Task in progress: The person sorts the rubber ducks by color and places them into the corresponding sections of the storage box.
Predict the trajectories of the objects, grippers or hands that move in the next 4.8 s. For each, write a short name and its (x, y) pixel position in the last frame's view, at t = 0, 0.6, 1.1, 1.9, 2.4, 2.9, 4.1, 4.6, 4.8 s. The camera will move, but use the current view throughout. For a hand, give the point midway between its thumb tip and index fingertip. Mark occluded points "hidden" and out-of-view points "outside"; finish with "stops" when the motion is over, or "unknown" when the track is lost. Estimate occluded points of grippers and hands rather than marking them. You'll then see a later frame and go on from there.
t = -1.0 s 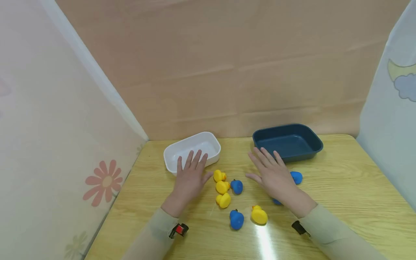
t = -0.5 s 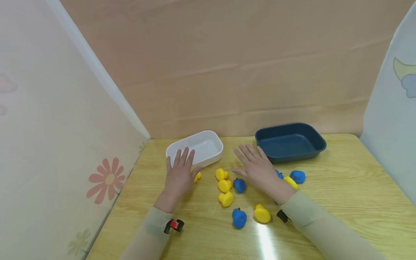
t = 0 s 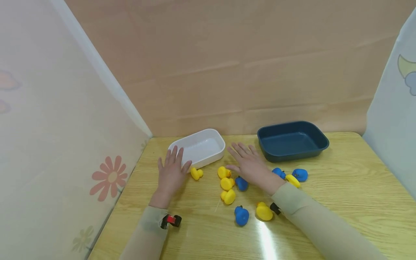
white plastic tray: (197, 149) (197, 149) (197, 149) (198, 150) (203, 149) (212, 148) (221, 145) stops
right hand: (231, 159) (226, 156) (225, 155) (225, 156) (230, 157) (238, 159) (248, 159) stops

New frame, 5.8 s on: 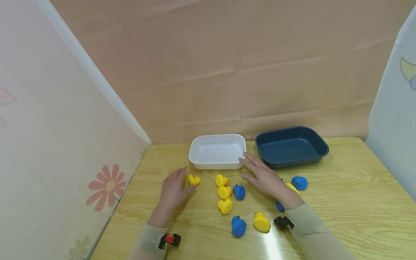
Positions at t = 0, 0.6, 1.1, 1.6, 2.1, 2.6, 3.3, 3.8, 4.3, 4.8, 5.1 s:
yellow rubber duck: (193, 181) (193, 181) (193, 180) (192, 179) (193, 168) (196, 158) (200, 151) (201, 150) (201, 154) stops
left hand: (193, 178) (194, 182) (195, 182) (194, 182) (194, 171) (198, 159) (202, 153) (203, 150) (203, 149) (205, 154) (207, 161)

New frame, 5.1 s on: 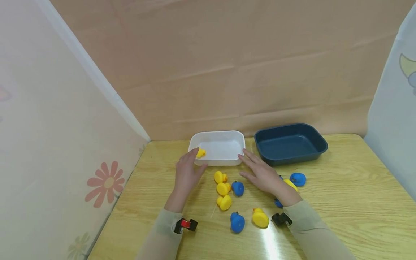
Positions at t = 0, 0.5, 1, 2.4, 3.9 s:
yellow rubber duck: (220, 177) (220, 177) (220, 177) (219, 175) (211, 145)
left hand: (206, 158) (210, 168) (218, 173) (223, 175) (215, 145)

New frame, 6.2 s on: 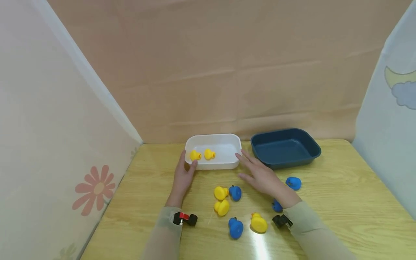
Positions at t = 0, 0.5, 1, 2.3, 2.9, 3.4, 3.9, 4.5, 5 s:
yellow rubber duck: (287, 190) (287, 190) (287, 190) (286, 191) (288, 186) (276, 173) (258, 162) (241, 153) (235, 150)
right hand: (242, 166) (255, 165) (283, 179) (288, 194) (290, 189) (278, 177) (260, 164) (243, 153) (237, 150)

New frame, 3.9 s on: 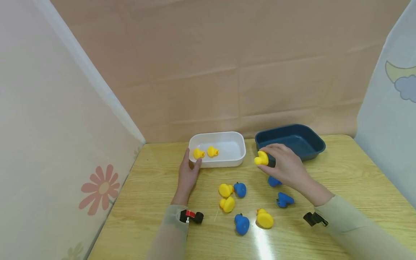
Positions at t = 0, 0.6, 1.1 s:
yellow rubber duck: (262, 159) (245, 150) (239, 147)
right hand: (265, 160) (247, 150) (241, 148)

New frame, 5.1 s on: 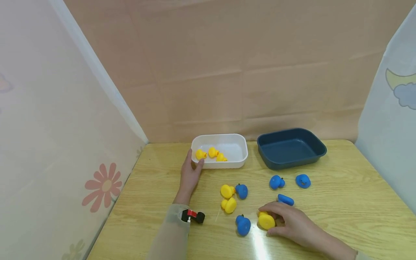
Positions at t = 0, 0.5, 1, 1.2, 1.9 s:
yellow rubber duck: (266, 220) (265, 209) (258, 179) (256, 169) (244, 151)
right hand: (266, 224) (266, 212) (260, 181) (258, 171) (247, 152)

